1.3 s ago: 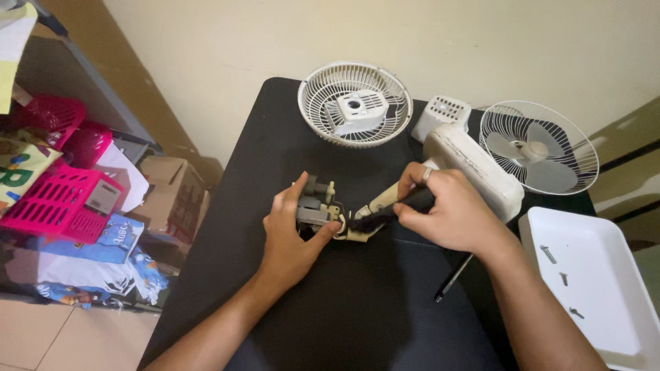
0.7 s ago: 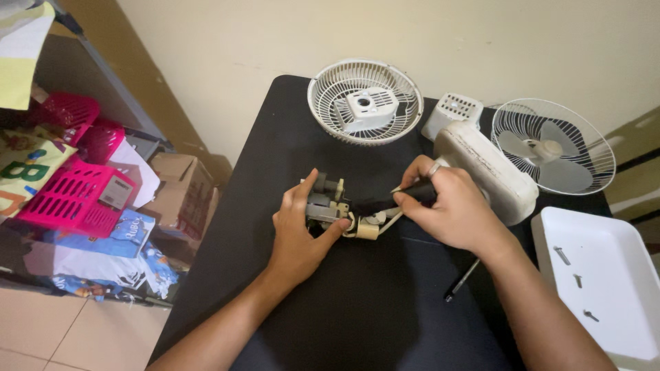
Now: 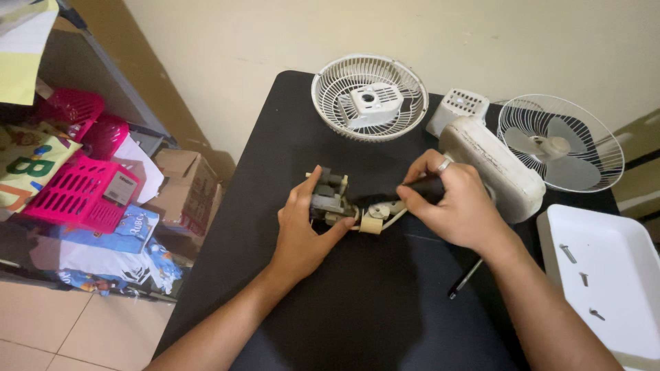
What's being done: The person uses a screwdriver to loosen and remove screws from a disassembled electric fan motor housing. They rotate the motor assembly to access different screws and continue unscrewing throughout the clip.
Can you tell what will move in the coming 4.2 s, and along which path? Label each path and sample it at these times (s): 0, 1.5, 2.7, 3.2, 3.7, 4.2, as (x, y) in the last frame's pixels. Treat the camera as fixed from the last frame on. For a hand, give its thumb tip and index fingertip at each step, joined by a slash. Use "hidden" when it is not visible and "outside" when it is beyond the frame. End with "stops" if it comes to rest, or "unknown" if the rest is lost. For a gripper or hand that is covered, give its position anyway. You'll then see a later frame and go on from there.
fan motor assembly with yellow coil: (333, 202) (336, 202) (332, 197) (334, 184) (335, 190) (337, 204)
black thick-handled brush tool: (402, 193) (401, 196) (349, 178) (336, 183) (345, 185) (353, 182)
left hand: (351, 223)/(316, 169) (349, 221)/(319, 170) (329, 200)/(309, 180) (326, 198)/(319, 177) (326, 200)/(312, 181) (324, 194)/(316, 176)
right hand: (400, 189)/(413, 180) (405, 192)/(420, 189) (361, 209)/(365, 189) (350, 214)/(352, 196) (357, 210)/(358, 190) (366, 203)/(372, 184)

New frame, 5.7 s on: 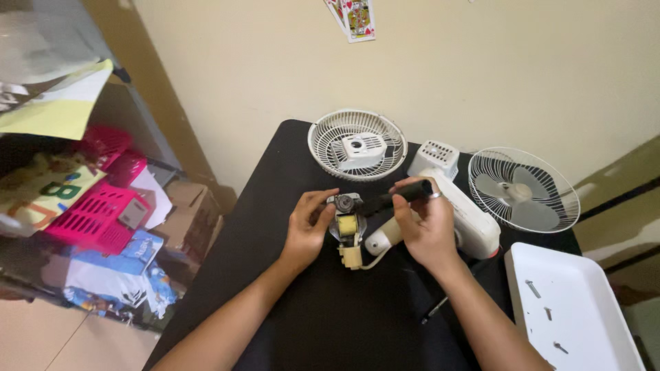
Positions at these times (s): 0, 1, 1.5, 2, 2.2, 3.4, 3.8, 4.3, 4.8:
black thick-handled brush tool: (397, 196) (394, 201) (396, 199) (407, 200) (406, 197) (411, 205) (401, 206) (397, 201) (398, 212)
right hand: (392, 195)/(398, 185) (396, 203)/(404, 191) (406, 196)/(412, 188) (418, 195)/(422, 187) (418, 193)/(422, 186) (417, 196)/(423, 190) (399, 203)/(410, 193) (395, 206)/(409, 195) (397, 215)/(408, 205)

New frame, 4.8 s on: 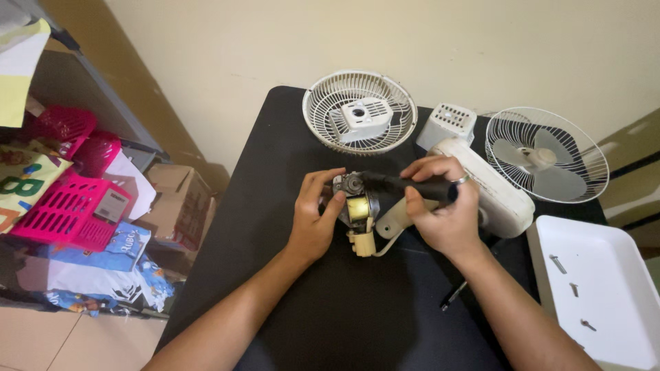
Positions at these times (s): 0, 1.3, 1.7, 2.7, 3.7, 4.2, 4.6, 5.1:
black thick-handled brush tool: (410, 187) (416, 193) (417, 199) (419, 197) (420, 193) (423, 199) (411, 196) (422, 198)
right hand: (409, 190)/(423, 178) (410, 187)/(424, 181) (407, 192)/(421, 185) (411, 189)/(425, 185) (413, 184)/(425, 180) (411, 193)/(422, 188) (407, 198)/(418, 189) (408, 195)/(415, 191)

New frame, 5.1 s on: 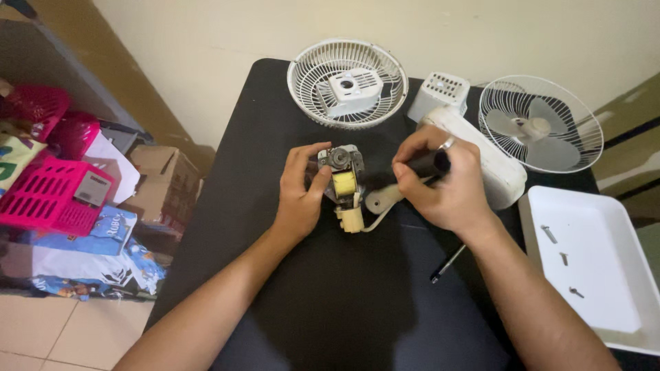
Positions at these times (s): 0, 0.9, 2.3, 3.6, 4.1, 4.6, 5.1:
black thick-handled brush tool: (412, 168) (412, 169) (412, 171) (406, 192) (412, 176) (405, 173) (403, 168)
right hand: (398, 165)/(406, 161) (398, 160)/(411, 155) (394, 163)/(409, 158) (398, 183)/(411, 178) (404, 164)/(416, 162) (396, 166)/(411, 160) (398, 163)/(412, 155)

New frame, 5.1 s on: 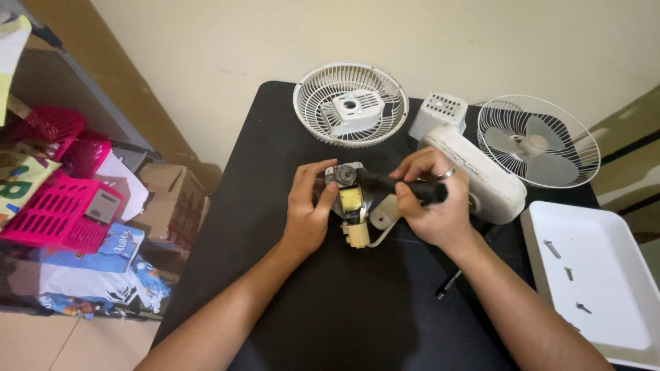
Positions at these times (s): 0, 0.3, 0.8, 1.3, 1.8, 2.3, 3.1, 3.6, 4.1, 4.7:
black thick-handled brush tool: (403, 188) (394, 174) (407, 182) (405, 177) (412, 184) (421, 185) (409, 186) (405, 188) (400, 198) (396, 205)
right hand: (398, 183)/(412, 175) (391, 174)/(406, 167) (403, 174)/(416, 168) (405, 169)/(420, 164) (409, 172)/(423, 169) (407, 176)/(423, 172) (406, 178)/(423, 174) (401, 180)/(418, 175) (396, 192)/(408, 187) (391, 197)/(404, 190)

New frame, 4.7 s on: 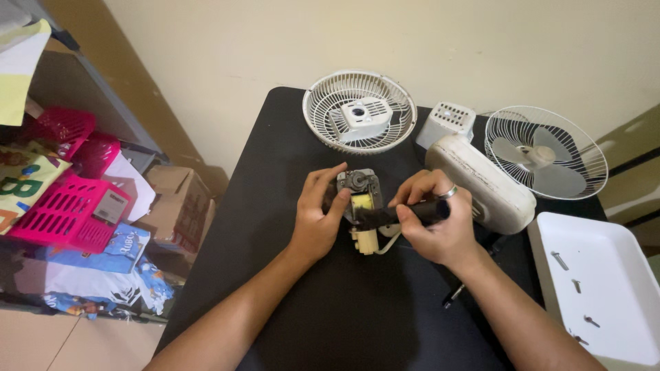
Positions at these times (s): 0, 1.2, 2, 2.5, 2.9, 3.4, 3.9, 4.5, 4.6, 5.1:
black thick-handled brush tool: (404, 214) (402, 221) (407, 219) (411, 218) (410, 217) (407, 221) (409, 220) (409, 212) (405, 208) (413, 205)
right hand: (399, 206)/(412, 199) (400, 221)/(408, 209) (413, 230)/(410, 210) (416, 231)/(413, 219) (415, 228)/(411, 213) (410, 230)/(406, 215) (412, 227)/(408, 213) (410, 220)/(406, 207) (409, 218)/(406, 203) (415, 214)/(413, 198)

